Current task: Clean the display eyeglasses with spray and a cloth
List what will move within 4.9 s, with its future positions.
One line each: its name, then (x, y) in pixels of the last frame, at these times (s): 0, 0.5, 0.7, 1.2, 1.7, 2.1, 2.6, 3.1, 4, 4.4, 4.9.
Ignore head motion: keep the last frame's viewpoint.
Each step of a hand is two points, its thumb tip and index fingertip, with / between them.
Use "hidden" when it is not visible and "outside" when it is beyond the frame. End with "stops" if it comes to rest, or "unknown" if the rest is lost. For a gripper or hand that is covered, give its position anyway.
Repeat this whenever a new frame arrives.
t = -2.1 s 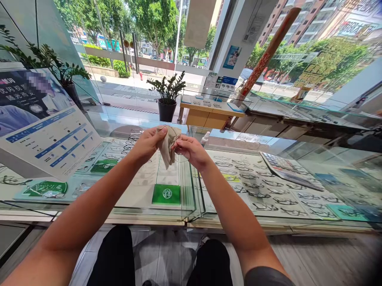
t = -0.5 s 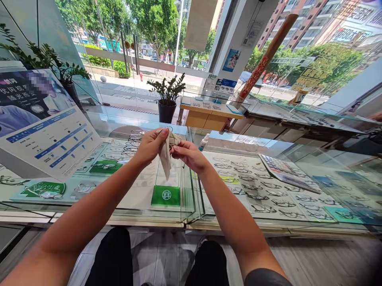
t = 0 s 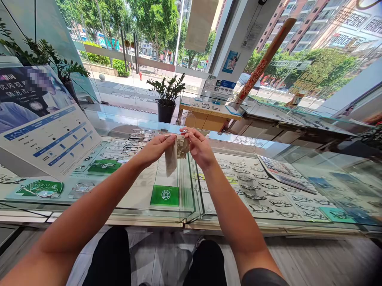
thin-rimmed eyeglasses: (186, 133) (184, 143) (185, 144) (185, 144) (184, 145) stops
left hand: (177, 135)/(182, 144) (183, 149)/(180, 154) (186, 156)/(185, 152) (187, 151)/(183, 151) (183, 142)/(181, 152) (188, 154)/(180, 152) (187, 148)/(181, 148) (182, 140)/(178, 150) (185, 144)/(180, 145) (183, 142)/(181, 147) (187, 148)/(183, 144)
right hand: (188, 133)/(186, 137) (183, 133)/(184, 140) (184, 131)/(185, 138) (183, 131)/(184, 138) (185, 137)/(181, 140) (183, 136)/(181, 141) stops

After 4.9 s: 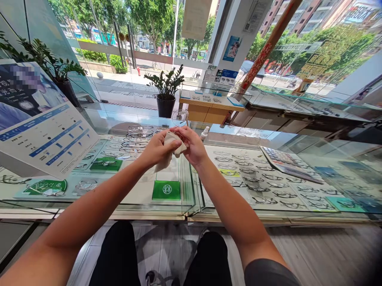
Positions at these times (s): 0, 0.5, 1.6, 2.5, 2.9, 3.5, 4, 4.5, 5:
thin-rimmed eyeglasses: (179, 141) (178, 141) (172, 129) (173, 132) (170, 121) (170, 121) (172, 118) stops
beige cleaning cloth: (169, 149) (169, 153) (159, 131) (160, 131) (142, 127) stops
left hand: (183, 141)/(181, 138) (177, 132)/(179, 139) (179, 143)/(170, 112) (178, 141)/(173, 118) (167, 127)/(148, 108) (164, 124)/(146, 109) (165, 126)/(146, 103) (164, 124)/(150, 108) (165, 124)/(149, 109)
right hand: (177, 126)/(178, 132) (177, 130)/(179, 134) (184, 133)/(186, 138) (183, 135)/(184, 141) (185, 134)/(191, 117) (179, 131)/(188, 117) (184, 129)/(192, 116) (184, 128)/(191, 114) (182, 130)/(195, 115)

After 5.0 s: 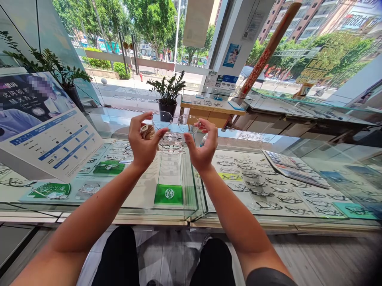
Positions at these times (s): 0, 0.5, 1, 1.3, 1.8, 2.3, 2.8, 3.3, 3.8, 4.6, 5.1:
right hand: (185, 134)/(197, 119) (186, 134)/(197, 118) (188, 134)/(199, 116) (191, 135)/(205, 116) stops

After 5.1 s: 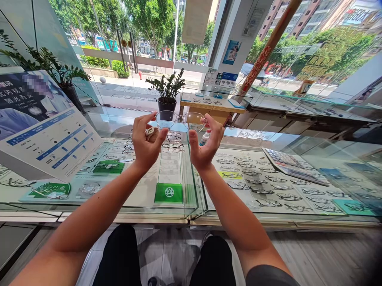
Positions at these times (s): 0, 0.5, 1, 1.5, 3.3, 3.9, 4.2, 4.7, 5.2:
thin-rimmed eyeglasses: (180, 121) (180, 121) (180, 120) (178, 120) (171, 122) (172, 130) (172, 132) (177, 130) (172, 127)
beige cleaning cloth: (152, 133) (152, 133) (151, 133) (151, 133) (149, 132) (155, 135) (159, 137) (161, 143) (155, 138)
left hand: (167, 128)/(159, 114) (168, 129)/(159, 115) (168, 129)/(158, 114) (169, 130)/(155, 112) (171, 131)/(152, 108) (172, 135)/(163, 112) (172, 138)/(168, 113) (180, 135)/(176, 135) (171, 130)/(169, 134)
right hand: (191, 133)/(205, 113) (192, 132)/(203, 113) (192, 133)/(204, 112) (188, 135)/(203, 114) (198, 121)/(188, 120) (185, 128)/(182, 130) (178, 134)/(177, 137) (177, 133)/(174, 135) (183, 132)/(179, 136)

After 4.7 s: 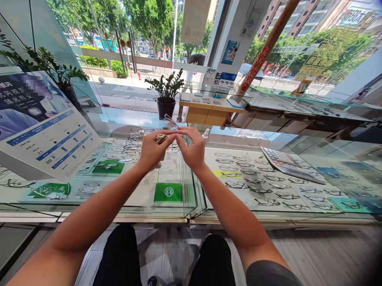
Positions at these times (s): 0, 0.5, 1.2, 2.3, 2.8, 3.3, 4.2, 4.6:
thin-rimmed eyeglasses: (176, 130) (171, 127) (188, 134) (170, 146) (172, 131) (161, 131) (168, 132) (172, 135)
beige cleaning cloth: (160, 143) (154, 138) (134, 159) (149, 170) (170, 188) stops
left hand: (178, 135)/(175, 135) (170, 130)/(168, 134) (170, 156)/(169, 158) (182, 154)/(177, 166) (194, 180)/(196, 183) (169, 136)/(167, 139) (174, 132)/(169, 138) (175, 133)/(168, 140)
right hand: (176, 133)/(173, 134) (182, 132)/(177, 136) (189, 130)/(186, 135) (176, 142)/(168, 147) (185, 131)/(176, 132) (176, 137)/(165, 136) (176, 134)/(172, 137) (174, 135)/(174, 138)

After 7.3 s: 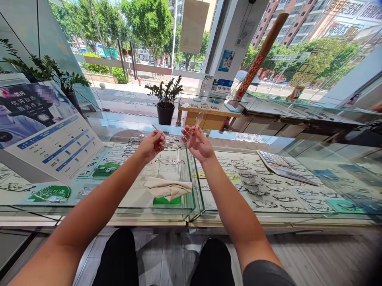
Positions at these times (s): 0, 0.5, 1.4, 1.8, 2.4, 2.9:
thin-rimmed eyeglasses: (189, 129) (216, 122) (235, 118) (208, 120) (167, 140) (166, 142)
small spray bottle: (202, 141) (202, 141) (195, 130) (148, 135) (154, 137) (154, 137)
left hand: (167, 130)/(160, 135) (182, 146)/(180, 141) (197, 137)/(198, 132) (143, 118)/(150, 134) (160, 129)/(160, 140) (160, 132)/(159, 140)
right hand: (192, 126)/(193, 129) (222, 117)/(219, 120) (243, 117)/(241, 120) (206, 120)/(206, 123) (170, 141)/(171, 145) (169, 143)/(170, 146)

